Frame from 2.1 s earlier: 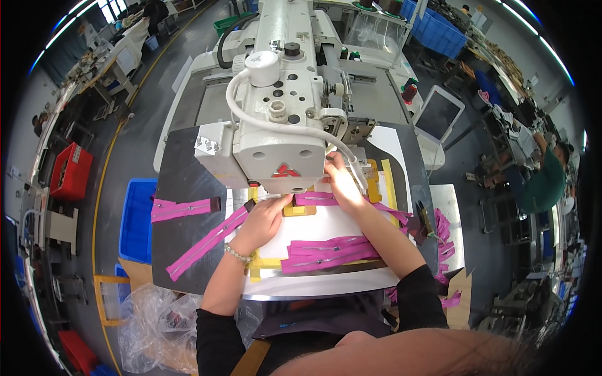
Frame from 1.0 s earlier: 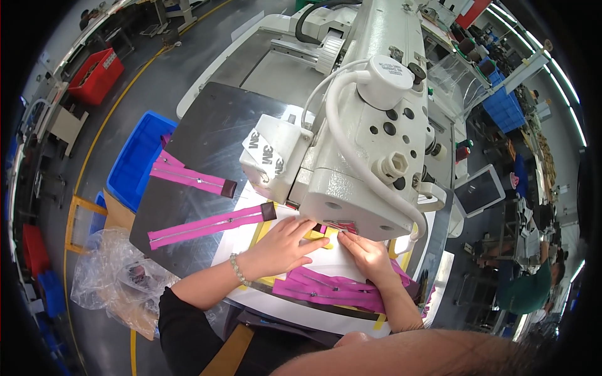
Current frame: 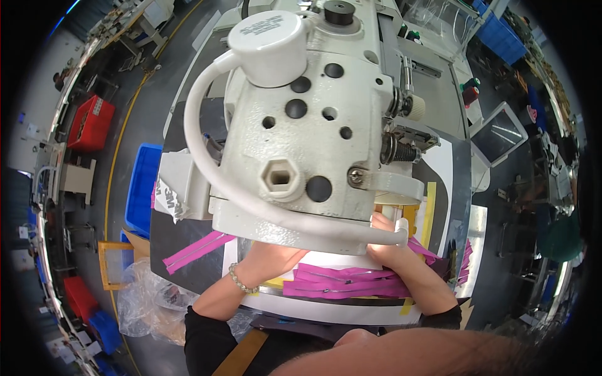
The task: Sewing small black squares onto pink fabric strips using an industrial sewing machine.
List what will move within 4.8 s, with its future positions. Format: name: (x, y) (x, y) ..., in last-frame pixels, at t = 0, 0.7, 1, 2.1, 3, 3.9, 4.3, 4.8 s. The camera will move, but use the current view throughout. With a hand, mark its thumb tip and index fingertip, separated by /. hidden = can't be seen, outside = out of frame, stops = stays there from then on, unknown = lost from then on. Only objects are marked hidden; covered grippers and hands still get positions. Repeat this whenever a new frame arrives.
pink zipper strip: (414, 245) (390, 233) (389, 234) (411, 243) (413, 245) (415, 244) (415, 247) (418, 250)
left hand: (306, 252)/(309, 239) (313, 254)/(316, 233) (318, 261)/(318, 227) (323, 261)/(322, 233) stops
right hand: (356, 235)/(343, 223) (346, 237)/(339, 218) (346, 238)/(340, 216) (352, 233)/(345, 220) (361, 233)/(350, 225) (360, 237)/(354, 221) (365, 234)/(354, 226) (359, 238)/(356, 229)

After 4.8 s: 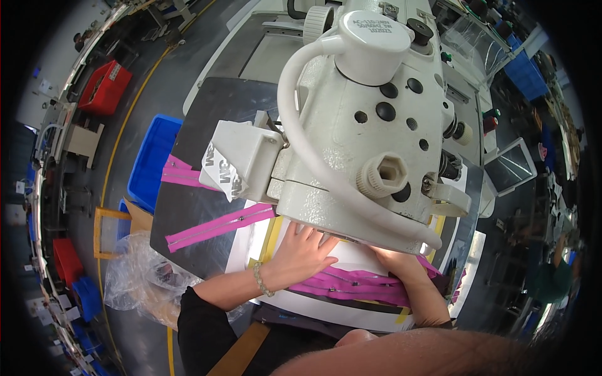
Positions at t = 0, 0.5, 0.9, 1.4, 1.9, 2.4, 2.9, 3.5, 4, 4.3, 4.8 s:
pink zipper strip: (423, 262) (424, 262) (421, 256) (424, 259) (402, 239) (399, 237) (399, 237) (398, 237) (398, 238) (401, 241) (422, 259)
left hand: (334, 263)/(337, 235) (314, 235)/(321, 222) (318, 237)/(325, 227) (319, 248)/(329, 233) (327, 260)/(333, 251) (330, 260)/(335, 250) (328, 258)/(333, 249) (328, 258)/(334, 249) (330, 264)/(337, 251) (332, 270)/(343, 252) (334, 275)/(342, 254)
right hand: (369, 243)/(368, 234) (368, 243)/(365, 235) (368, 242)/(361, 228) (368, 242)/(365, 228) (366, 236)/(361, 228) (365, 238)/(357, 225) (366, 237)/(360, 227) (367, 236)/(359, 224) (367, 234)/(357, 224) (367, 235)/(359, 227) (368, 241)/(366, 231)

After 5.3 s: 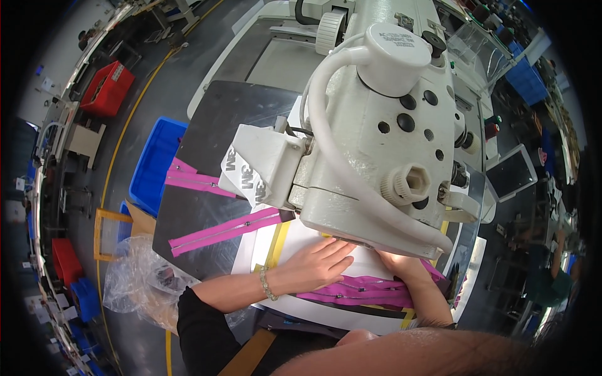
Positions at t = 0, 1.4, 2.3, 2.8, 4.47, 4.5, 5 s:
pink zipper strip: (426, 265) (407, 244) (408, 246) (409, 247) (415, 259) (414, 259) (403, 243)
left hand: (338, 280)/(348, 260) (332, 250)/(335, 241) (326, 234)/(339, 223) (327, 233)/(343, 221) (327, 241)/(337, 227) (328, 241)/(338, 227) (325, 236)/(335, 224)
right hand: (377, 247)/(372, 237) (372, 245)/(363, 234) (369, 243)/(361, 233) (370, 244)/(361, 234) (355, 253)/(355, 240) (355, 254)/(355, 240) (349, 245)/(347, 230)

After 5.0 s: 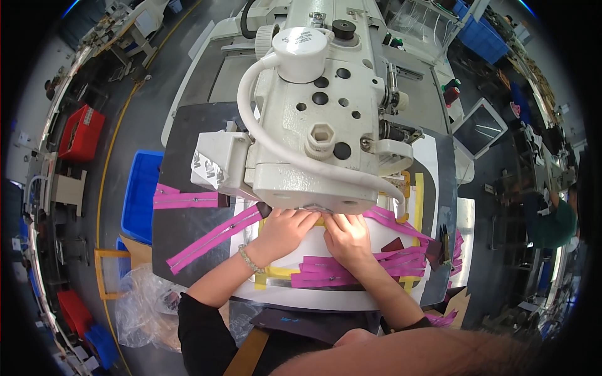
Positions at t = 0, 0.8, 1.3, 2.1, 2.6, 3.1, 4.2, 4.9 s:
left hand: (307, 226)/(314, 213) (312, 224)/(314, 212) (308, 223)/(312, 207) (315, 225)/(317, 208) (314, 225)/(318, 212) (312, 225)/(312, 205) (306, 221)/(309, 203) (297, 217)/(297, 198)
right hand: (331, 229)/(325, 216) (326, 224)/(325, 210) (328, 222)/(326, 203) (330, 224)/(328, 206) (329, 228)/(324, 206) (329, 226)/(325, 204) (326, 222)/(325, 205) (327, 225)/(326, 214)

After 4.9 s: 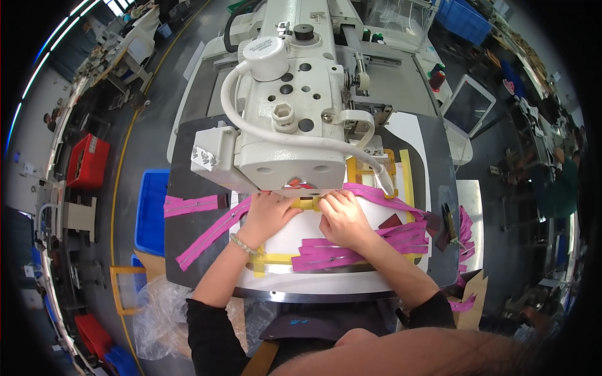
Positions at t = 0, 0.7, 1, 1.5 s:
left hand: (298, 212)/(296, 194) (302, 205)/(299, 190) (303, 206)/(297, 189) (305, 216)/(293, 180)

